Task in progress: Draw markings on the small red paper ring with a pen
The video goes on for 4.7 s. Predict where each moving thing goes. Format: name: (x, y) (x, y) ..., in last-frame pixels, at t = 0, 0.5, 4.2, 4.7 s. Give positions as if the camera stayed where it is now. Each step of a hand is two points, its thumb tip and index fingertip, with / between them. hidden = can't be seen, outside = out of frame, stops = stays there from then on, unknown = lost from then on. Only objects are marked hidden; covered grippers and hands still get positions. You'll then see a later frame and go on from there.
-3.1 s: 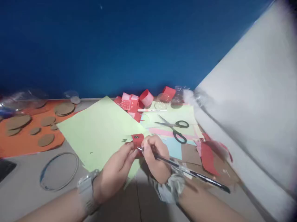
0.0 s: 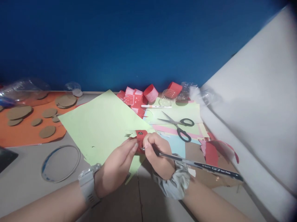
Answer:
black gel pen: (192, 163) (194, 172) hidden hidden

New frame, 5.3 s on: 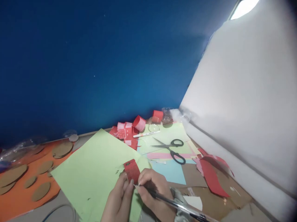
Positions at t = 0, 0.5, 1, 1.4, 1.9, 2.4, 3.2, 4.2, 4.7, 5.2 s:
black gel pen: (176, 205) (186, 199) (182, 200) (181, 198) (180, 196) (180, 191) (182, 192) (185, 204) (183, 203) (183, 198)
left hand: (132, 178)/(134, 170) (134, 180)/(139, 175) (134, 180)/(141, 174) (135, 179)/(142, 172) (134, 180)/(141, 174) (135, 181)/(141, 175) (134, 180)/(141, 177) (133, 184)/(136, 181) (135, 181)/(141, 179) (134, 181)/(142, 183)
right hand: (139, 184)/(141, 188) (143, 173)/(147, 186) (139, 175)/(144, 184) (139, 175)/(145, 185) (140, 177)/(145, 185) (139, 179)/(146, 188) (140, 180)/(146, 189) (141, 179)/(146, 188) (140, 177)/(145, 188) (140, 181)/(146, 190)

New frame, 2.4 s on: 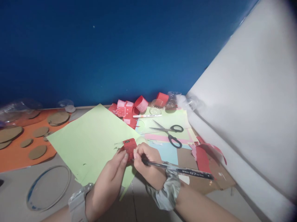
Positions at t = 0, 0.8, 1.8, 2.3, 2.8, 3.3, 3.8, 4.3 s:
black gel pen: (173, 168) (174, 169) (176, 179) (175, 178) (175, 174) (174, 172) (176, 175) (177, 177)
left hand: (129, 155)/(136, 151) (129, 154)/(136, 153) (126, 157)/(130, 156) (129, 154)/(135, 154) (129, 154)/(136, 158) (128, 155)/(132, 164) (128, 154)/(131, 164) (128, 153)/(133, 162)

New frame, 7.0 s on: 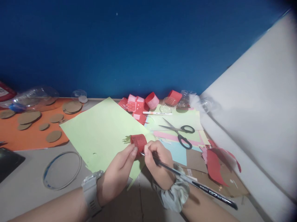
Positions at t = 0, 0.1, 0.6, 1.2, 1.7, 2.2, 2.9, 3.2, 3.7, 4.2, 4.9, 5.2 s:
black gel pen: (188, 180) (190, 179) (190, 177) (191, 179) (191, 179) (194, 186) (185, 191) (185, 191) (191, 185) (188, 182) (188, 180) (189, 177)
left hand: (137, 149)/(144, 146) (137, 149)/(143, 147) (137, 148)/(146, 147) (136, 150)/(140, 147) (136, 149)/(141, 149) (134, 148)/(137, 145) (135, 143)/(142, 149) (128, 143)/(138, 142) (138, 146)/(144, 151) (140, 146)/(147, 153) (140, 146)/(145, 150) (139, 147)/(145, 151)
right hand: (145, 149)/(149, 157) (145, 151)/(149, 159) (145, 151)/(149, 159) (144, 152)/(149, 160) (143, 152)/(148, 162) (147, 155)/(151, 164) (149, 161)/(153, 172) (148, 160)/(153, 172) (147, 151)/(150, 160) (145, 149)/(147, 156) (146, 148)/(149, 157) (145, 148)/(148, 159)

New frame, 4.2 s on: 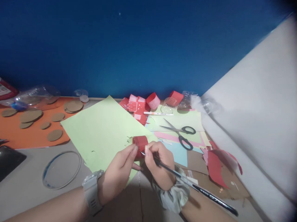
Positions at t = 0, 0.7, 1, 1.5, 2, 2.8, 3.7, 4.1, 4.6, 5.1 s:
black gel pen: (189, 183) (189, 181) (190, 178) (190, 179) (190, 182) (191, 184) (192, 194) (191, 181) (190, 179) (191, 178)
left hand: (141, 146)/(147, 153) (141, 146)/(145, 150) (140, 147)/(145, 152) (142, 146)/(144, 156) (140, 146)/(144, 155) (140, 146)/(141, 157) (138, 146)/(146, 151) (141, 148)/(146, 152) (141, 147)/(145, 153) (142, 148)/(148, 153)
right hand: (146, 149)/(148, 156) (147, 148)/(150, 158) (146, 148)/(149, 159) (146, 149)/(149, 159) (144, 150)/(149, 161) (142, 153)/(149, 164) (150, 157)/(154, 169) (148, 148)/(151, 157) stops

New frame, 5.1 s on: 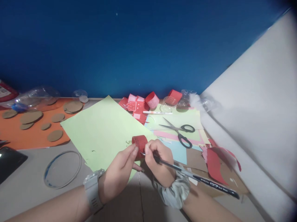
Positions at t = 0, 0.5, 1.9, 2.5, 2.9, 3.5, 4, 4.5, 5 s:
black gel pen: (190, 175) (190, 171) (192, 174) (192, 177) (193, 179) (188, 188) (186, 191) (189, 182) (188, 178)
right hand: (145, 147)/(150, 156) (145, 149)/(150, 158) (146, 148)/(151, 159) (144, 150)/(151, 161) (144, 151)/(151, 162) (149, 155)/(154, 169) (147, 158)/(152, 169) (146, 149)/(150, 157) (145, 148)/(149, 156)

